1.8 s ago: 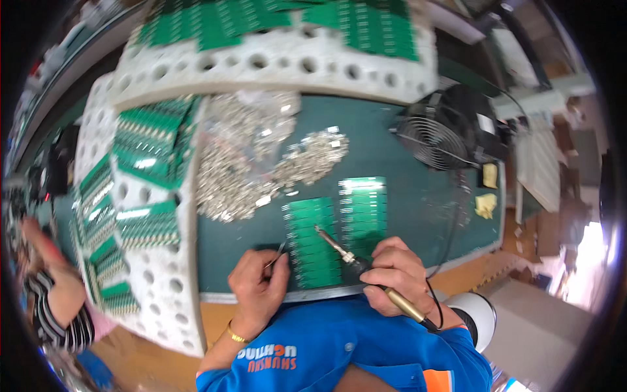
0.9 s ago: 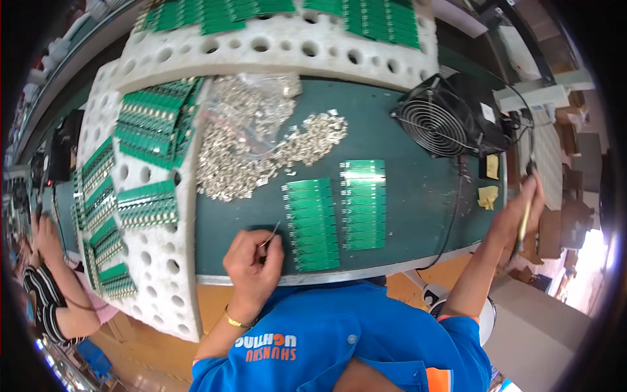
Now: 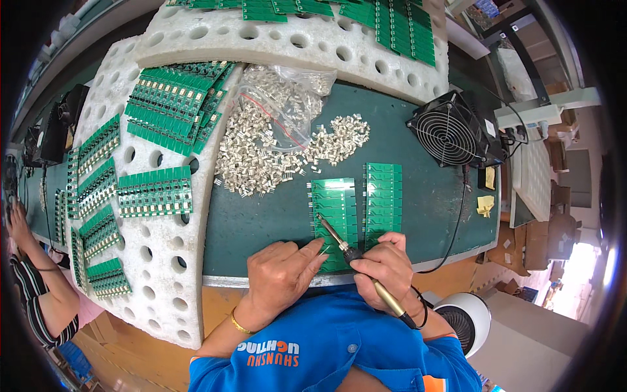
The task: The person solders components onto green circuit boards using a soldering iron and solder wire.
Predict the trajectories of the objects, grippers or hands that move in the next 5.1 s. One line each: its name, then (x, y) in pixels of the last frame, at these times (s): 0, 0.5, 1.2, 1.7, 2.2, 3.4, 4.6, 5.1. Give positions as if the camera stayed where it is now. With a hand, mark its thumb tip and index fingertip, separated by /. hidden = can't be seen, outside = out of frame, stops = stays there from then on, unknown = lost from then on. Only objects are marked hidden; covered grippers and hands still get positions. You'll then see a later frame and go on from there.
soldering iron with gold handle: (357, 260) (353, 261) (360, 256) (357, 258) (369, 260) (354, 244) (386, 196) (387, 198)
thin solder wire: (321, 252) (324, 252) (326, 250) (326, 250) (326, 250) (297, 237) (305, 233) (304, 232)
green circuit board panel: (334, 223) (334, 223) (334, 223) (334, 223) (334, 223) (332, 227) (343, 213) (347, 217)
left hand: (321, 256)/(319, 241) (322, 259)/(323, 245) (322, 258)/(325, 245) (321, 258)/(325, 246) (321, 257)/(324, 246) (309, 231)/(306, 221) (314, 232)/(312, 221) (313, 230)/(311, 219)
right hand: (349, 272)/(353, 265) (348, 277)/(351, 267) (354, 274)/(359, 263) (351, 275)/(355, 266) (361, 275)/(365, 267) (341, 271)/(347, 257) (356, 221)/(377, 210) (359, 219)/(381, 214)

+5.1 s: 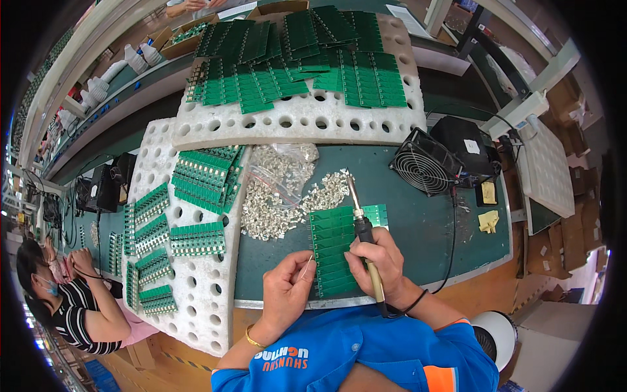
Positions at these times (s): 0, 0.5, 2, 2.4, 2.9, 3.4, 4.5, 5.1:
soldering iron with gold handle: (364, 233) (385, 251) (389, 256) (404, 253) (386, 241) (377, 239) (365, 251) (363, 252)
thin solder wire: (307, 265) (305, 266) (307, 272) (305, 270) (303, 255) (305, 252) (296, 244) (299, 245)
green circuit board panel: (334, 251) (332, 259) (334, 269) (334, 267) (335, 249) (339, 243) (327, 234) (325, 233)
left hand: (313, 263)/(312, 255) (312, 267)/(313, 259) (315, 276)/(315, 267) (311, 274)/(314, 263) (314, 253)/(321, 243) (314, 251)/(324, 241) (307, 239)/(312, 230) (310, 243)/(312, 232)
right hand: (346, 252)/(355, 246) (396, 279)/(388, 252) (395, 271)/(389, 261) (410, 272)/(405, 257) (375, 276)/(378, 250) (367, 271)/(369, 245) (346, 273)/(350, 265) (351, 271)/(349, 266)

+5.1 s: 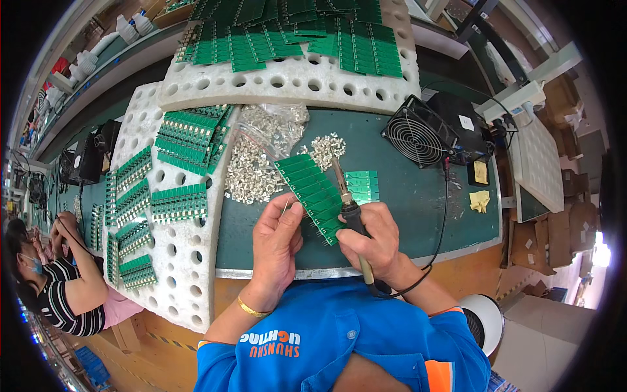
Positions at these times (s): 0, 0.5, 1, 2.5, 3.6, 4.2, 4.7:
soldering iron with gold handle: (354, 218) (353, 216) (356, 211) (370, 199) (379, 220) (378, 219) (373, 214)
thin solder wire: (285, 208) (283, 205) (284, 205) (247, 210) hidden hidden hidden
green circuit board panel: (313, 196) (312, 194) (309, 191) (314, 209) (312, 217) (320, 214) (324, 211)
left hand: (298, 205)/(299, 194) (294, 205)/(294, 195) (295, 208)/(294, 197) (261, 212)/(252, 195) (268, 218)/(257, 196) (255, 210)/(254, 198) (254, 210)/(255, 195)
right hand: (339, 239)/(338, 232) (340, 240)/(337, 230) (343, 229)/(343, 223) (351, 218)/(359, 213) (359, 236)/(365, 236) (358, 239)/(362, 232) (356, 230)/(364, 230)

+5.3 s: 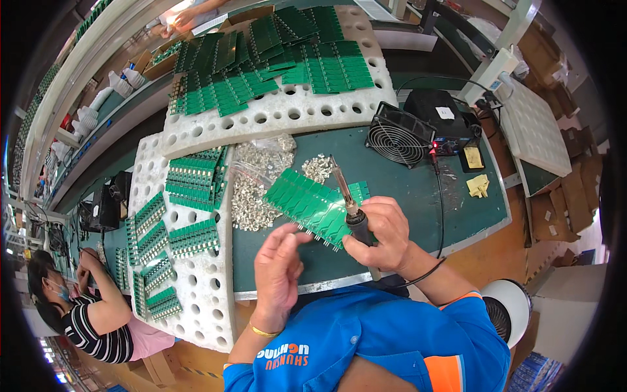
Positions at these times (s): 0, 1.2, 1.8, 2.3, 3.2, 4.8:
soldering iron with gold handle: (359, 225) (401, 207) (401, 206) (406, 204) (488, 251) (442, 219)
thin solder wire: (294, 233) (259, 118) (275, 134) (315, 135) (349, 307) (192, 383)
green circuit board panel: (310, 207) (299, 19) (291, 19) (318, 15) hidden hidden
left hand: (288, 235)/(293, 223) (284, 36)/(277, 36) (312, 34)/(304, 30) (317, 79)/(316, 69) (320, 319)/(328, 319) unknown
right hand: (348, 239)/(344, 240) (381, 218)/(387, 216) (381, 220)/(389, 210) (384, 217)/(394, 210) (454, 253)/(462, 259) (420, 245)/(436, 242)

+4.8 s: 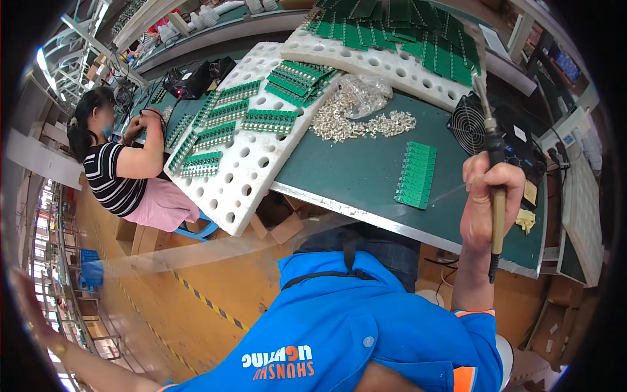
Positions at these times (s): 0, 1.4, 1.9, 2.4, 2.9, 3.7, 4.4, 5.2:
soldering iron with gold handle: (496, 155) (383, 172) (391, 173) (390, 173) (393, 174) (433, 203) (423, 206) (383, 201)
thin solder wire: (167, 260) hidden hidden hidden hidden hidden (345, 184) (353, 194)
green circuit board panel: (182, 152) (182, 152) (186, 150) (185, 148) (175, 140) (332, 181) (373, 178) (376, 180)
left hand: (50, 309)/(50, 309) (159, 194)/(155, 192) (181, 178)/(175, 167) (176, 175)/(173, 167) (159, 161)/(158, 156) (302, 195)/(301, 198) (353, 197)/(354, 196) (348, 206)/(350, 196)
right hand: (471, 176)/(486, 176) (367, 195)/(373, 188) (375, 195)/(381, 189) (374, 194)/(380, 189) (377, 194)/(383, 189) (414, 213)/(420, 212) (406, 216)/(412, 212) (371, 221)/(368, 203)

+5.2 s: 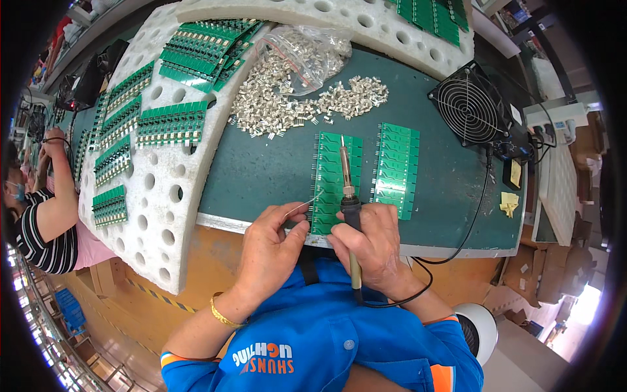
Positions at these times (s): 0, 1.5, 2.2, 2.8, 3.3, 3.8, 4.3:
soldering iron with gold handle: (352, 216) (370, 178) (364, 179) (361, 181) (356, 188) (351, 195) (349, 199)
thin solder wire: (306, 203) (305, 145) (306, 147) stops
left hand: (302, 224)/(302, 205) (291, 153)/(290, 145) (293, 154)/(292, 146) stops
right hand: (337, 239)/(334, 227) (359, 186)/(369, 180) (353, 184)/(362, 179) (350, 188)/(360, 180) (338, 205)/(351, 188) (329, 217)/(347, 196) (327, 223)/(344, 201)

